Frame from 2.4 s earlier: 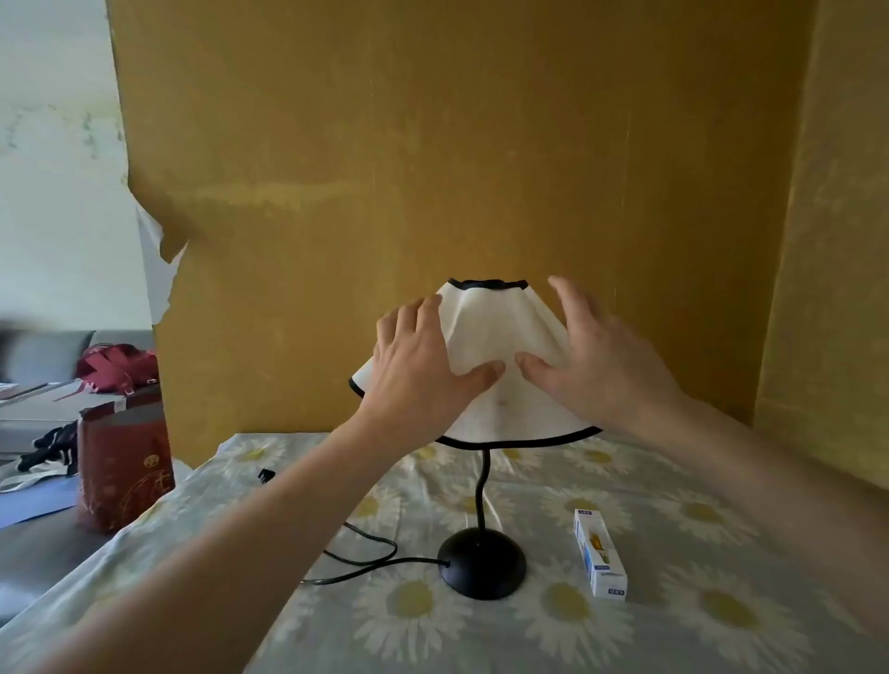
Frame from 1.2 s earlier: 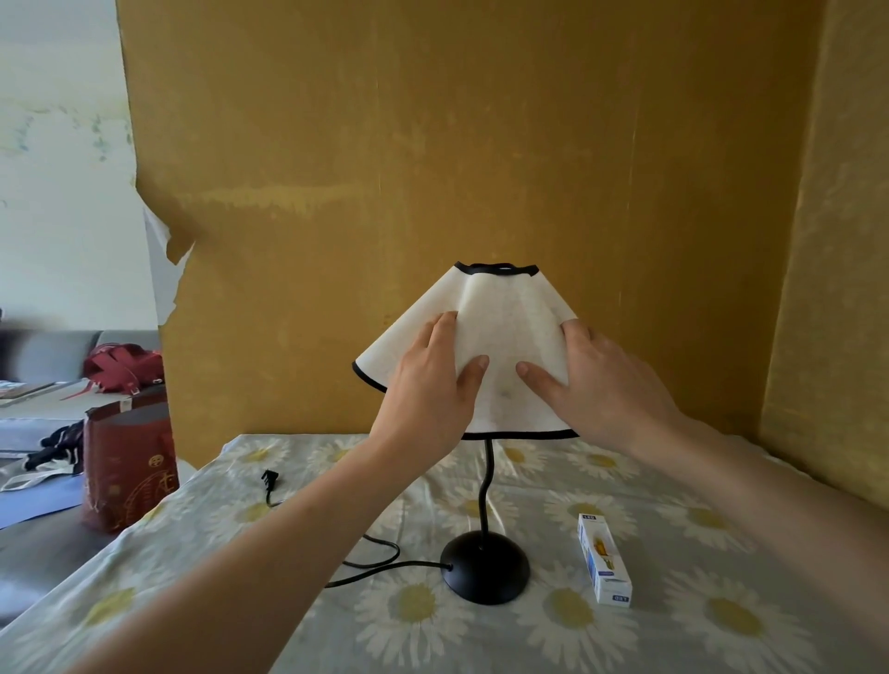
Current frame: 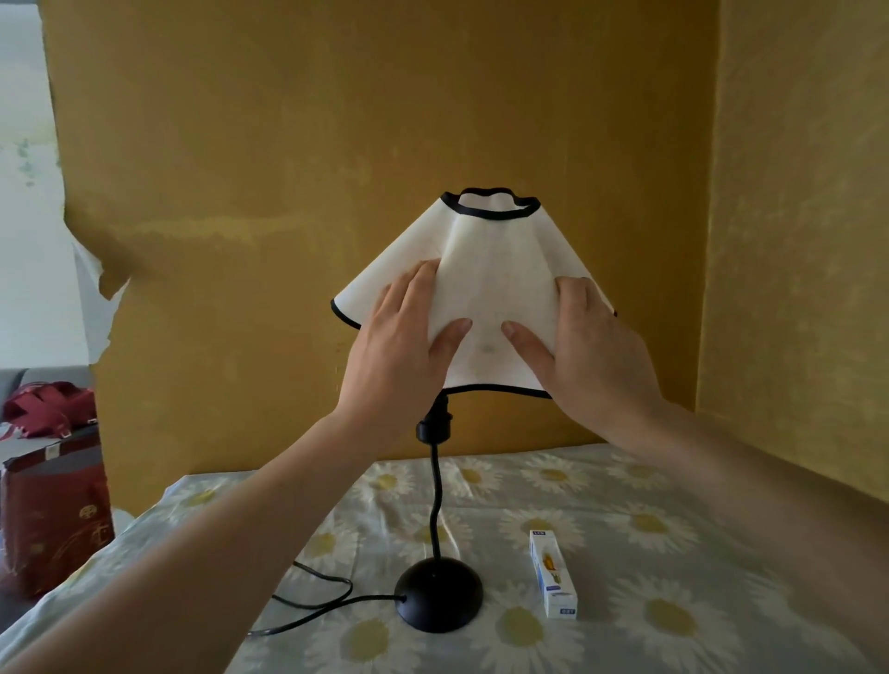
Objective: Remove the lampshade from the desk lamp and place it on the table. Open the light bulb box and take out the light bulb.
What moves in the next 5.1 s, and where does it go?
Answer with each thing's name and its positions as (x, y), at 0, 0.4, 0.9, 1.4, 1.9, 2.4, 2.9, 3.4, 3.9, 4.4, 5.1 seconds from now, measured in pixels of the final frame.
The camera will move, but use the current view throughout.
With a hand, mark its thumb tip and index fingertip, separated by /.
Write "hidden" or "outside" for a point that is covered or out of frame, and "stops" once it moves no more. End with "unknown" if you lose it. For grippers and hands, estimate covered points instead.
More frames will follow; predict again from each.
white lampshade with black trim: (486, 295) (550, 293) (603, 332) (637, 420) (661, 484) (669, 516) (667, 523) (685, 521) stops
small white light bulb box: (553, 573) (553, 573) (553, 573) (553, 573) (553, 573) (553, 573) (553, 573) (553, 573) (553, 573) (535, 563) (532, 566)
left hand: (465, 314)/(431, 260) (531, 307)/(499, 254) (588, 344)/(554, 295) (628, 436)/(595, 388) (654, 499)/(621, 453) (665, 530)/(632, 487) (664, 543)/(630, 494) (562, 521)/(551, 490) (505, 580)/(520, 536) (508, 594)/(529, 551) (510, 591)/(522, 549)
right hand: (507, 319)/(550, 293) (573, 317)/(618, 289) (631, 355)/(676, 331) (667, 448)/(707, 424) (691, 511)/(730, 492) (700, 547)/(740, 529) (693, 545)/(735, 518) (618, 514)/(650, 469) (533, 578)/(550, 544) (526, 594)/(543, 542) (522, 598)/(540, 546)

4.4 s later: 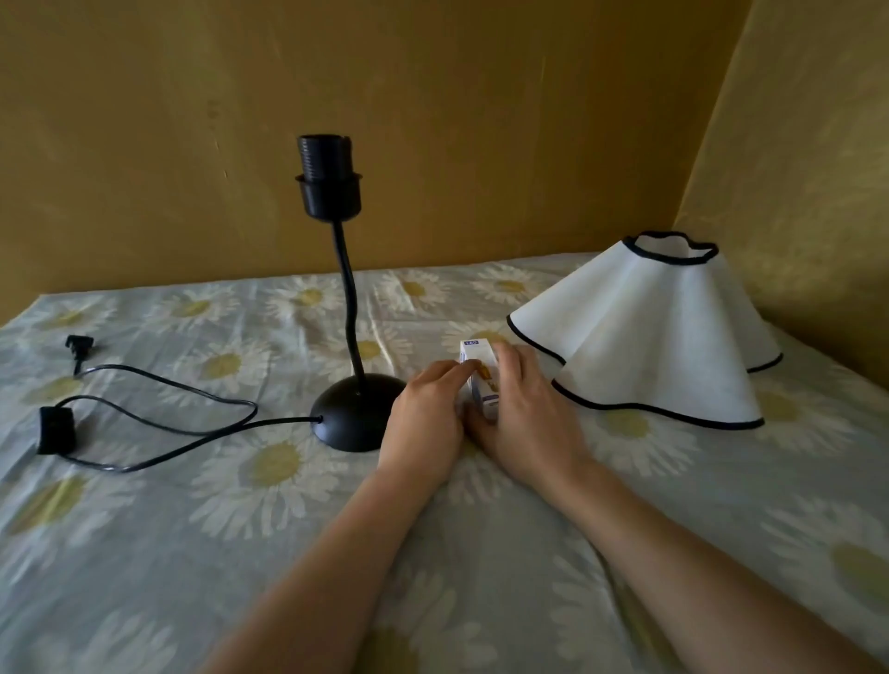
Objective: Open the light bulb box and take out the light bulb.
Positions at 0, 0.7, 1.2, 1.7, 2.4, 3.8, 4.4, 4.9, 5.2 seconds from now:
small white light bulb box: (481, 375) (476, 379) (475, 360) (464, 354) (451, 348) stops
left hand: (447, 407)/(475, 363) (450, 404)/(467, 361) (441, 378)/(439, 359) (472, 353)/(481, 374) (466, 355)/(479, 371) (451, 351)/(472, 370) (458, 353)/(477, 370) stops
right hand: (468, 407)/(492, 352) (463, 410)/(489, 356) (470, 394)/(503, 360) (486, 376)/(496, 348) (486, 367)/(475, 379) (485, 388)/(492, 383) (489, 374)/(493, 369) (510, 375)/(514, 371) (492, 387)/(496, 376)

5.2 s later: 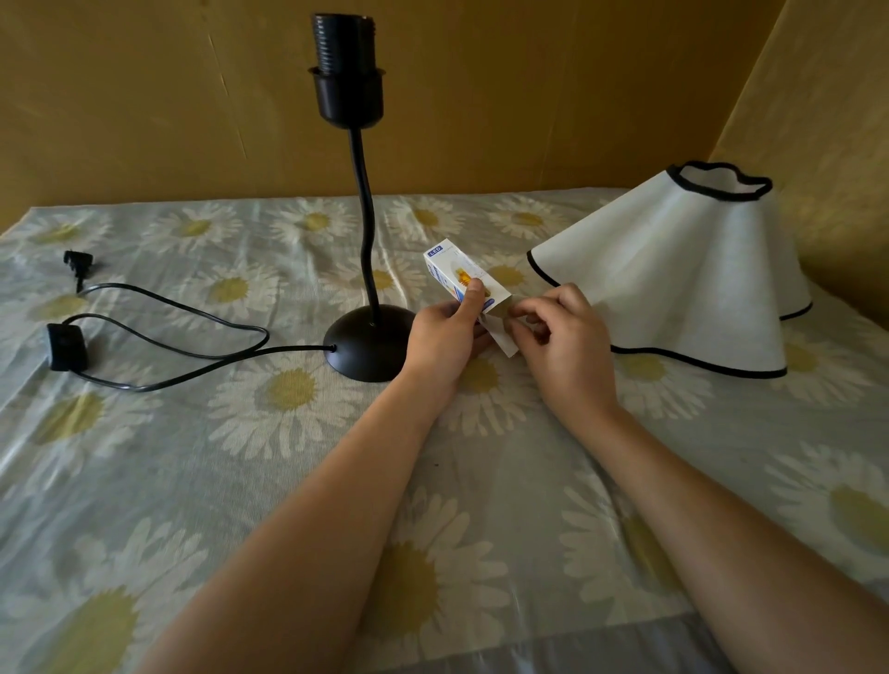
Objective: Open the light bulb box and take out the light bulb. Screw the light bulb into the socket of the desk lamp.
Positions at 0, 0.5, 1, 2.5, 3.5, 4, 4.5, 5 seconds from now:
small white light bulb box: (467, 281) (470, 273) (479, 264) (478, 277) (476, 289) (477, 299) stops
candle light bulb with gold base: hidden hidden hidden (538, 291) (540, 290) (512, 232) (449, 65) outside
left hand: (478, 285)/(495, 309) (498, 284)/(480, 299) (509, 289)/(474, 279) (472, 285)/(480, 296) (483, 297)/(471, 319) (453, 237)/(438, 263) (337, 52)/(310, 90) (398, 55)/(288, 14)
right hand: (511, 322)/(514, 311) (494, 327)/(514, 311) (496, 326)/(509, 320) (543, 286)/(551, 279) (551, 276)/(539, 277) (524, 208)/(512, 229) (458, 18)/(453, 52) outside

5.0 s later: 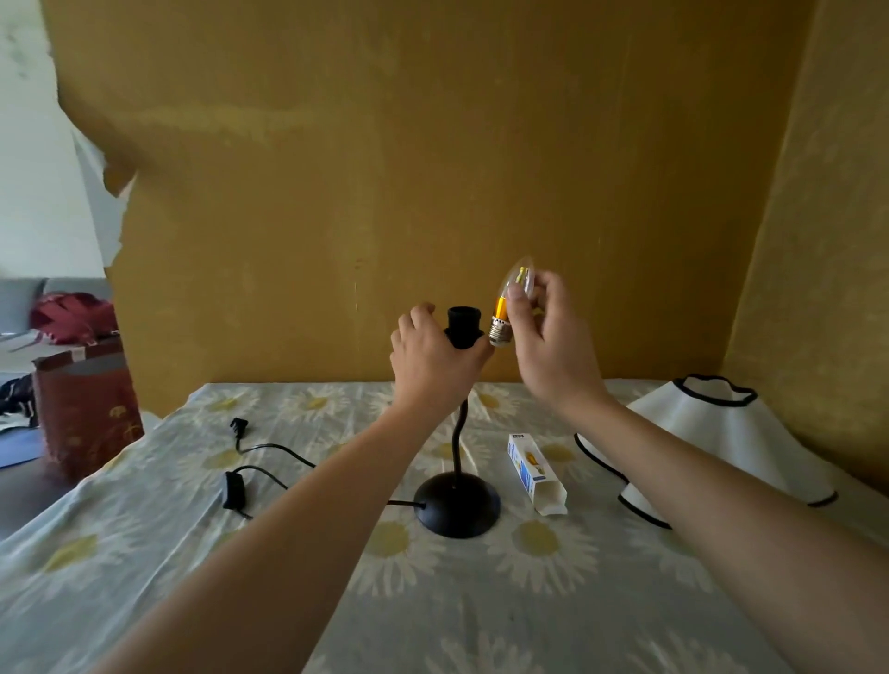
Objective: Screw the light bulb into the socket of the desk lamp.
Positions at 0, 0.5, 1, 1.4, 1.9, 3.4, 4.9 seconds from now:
candle light bulb with gold base: (513, 299) (500, 271) (468, 277) (462, 283) stops
left hand: (493, 332)/(431, 307) (483, 326)/(466, 334) (483, 330)/(464, 342) stops
right hand: (514, 286)/(514, 289) (502, 260)/(508, 254) (471, 262)/(475, 244) (464, 274)/(455, 233) (459, 279)/(460, 253) (466, 273)/(445, 253) (450, 277)/(443, 262)

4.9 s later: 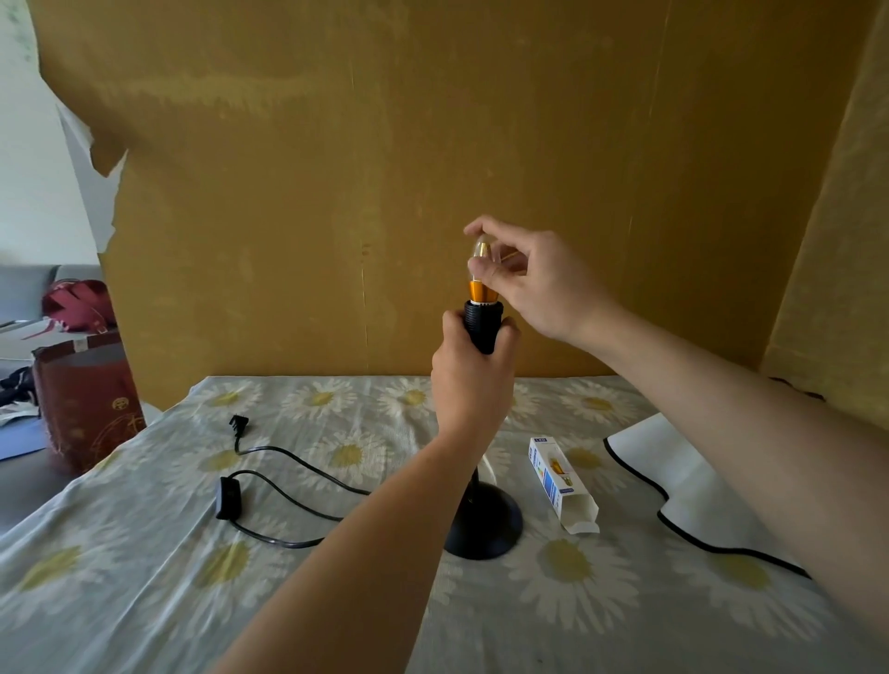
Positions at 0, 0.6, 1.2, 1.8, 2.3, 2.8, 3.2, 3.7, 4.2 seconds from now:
right hand: (470, 262)/(462, 244) (479, 264)/(462, 236) (484, 257)/(465, 229) (487, 256)/(470, 236) (476, 246)/(472, 241) (464, 269)/(469, 249) (484, 278)/(467, 242) (461, 279)/(474, 222) (481, 286)/(467, 280)

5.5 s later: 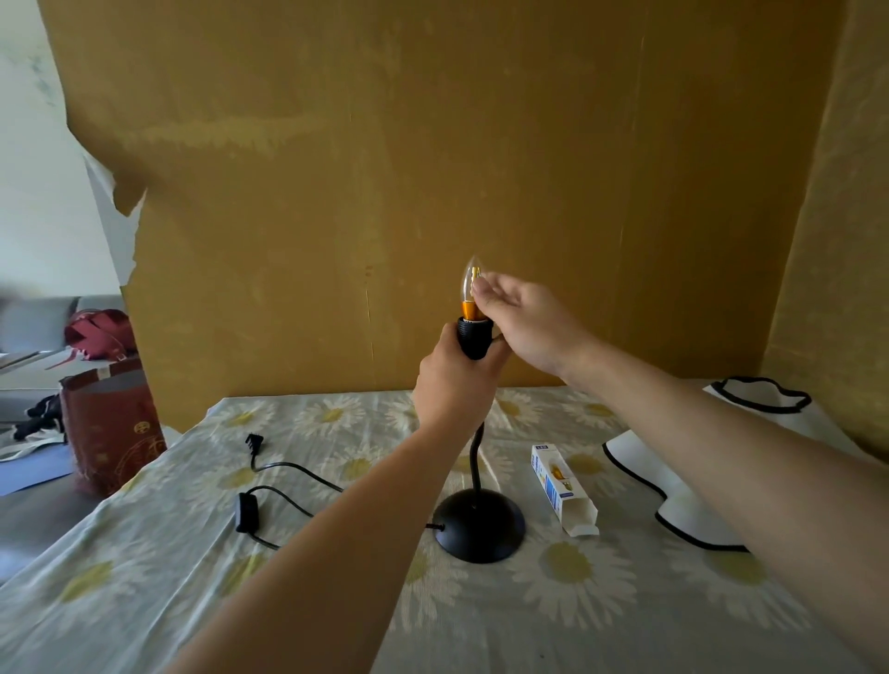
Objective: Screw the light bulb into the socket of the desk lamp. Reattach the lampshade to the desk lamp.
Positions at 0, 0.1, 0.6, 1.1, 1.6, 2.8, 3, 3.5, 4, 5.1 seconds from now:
white lampshade with black trim: (694, 497) (694, 497) (694, 497) (694, 497) (694, 497) (723, 465) (724, 460) (710, 393) (693, 298) (525, 194)
left hand: (506, 333)/(481, 352) (506, 336)/(481, 352) (522, 326)/(459, 293) (571, 326)/(549, 281) (657, 370)/(628, 329) (733, 461)/(702, 482) (730, 452)/(702, 472) (710, 381)/(683, 399) (691, 285)/(668, 297) (492, 173)/(467, 147)
right hand: (471, 280)/(472, 281) (479, 275)/(483, 276) (515, 275)/(516, 271) (562, 305)/(567, 279) (660, 336)/(661, 296) (775, 470)/(815, 473) (777, 459)/(815, 467) (768, 388)/(814, 398) (763, 289)/(803, 292) (572, 166)/(598, 154)

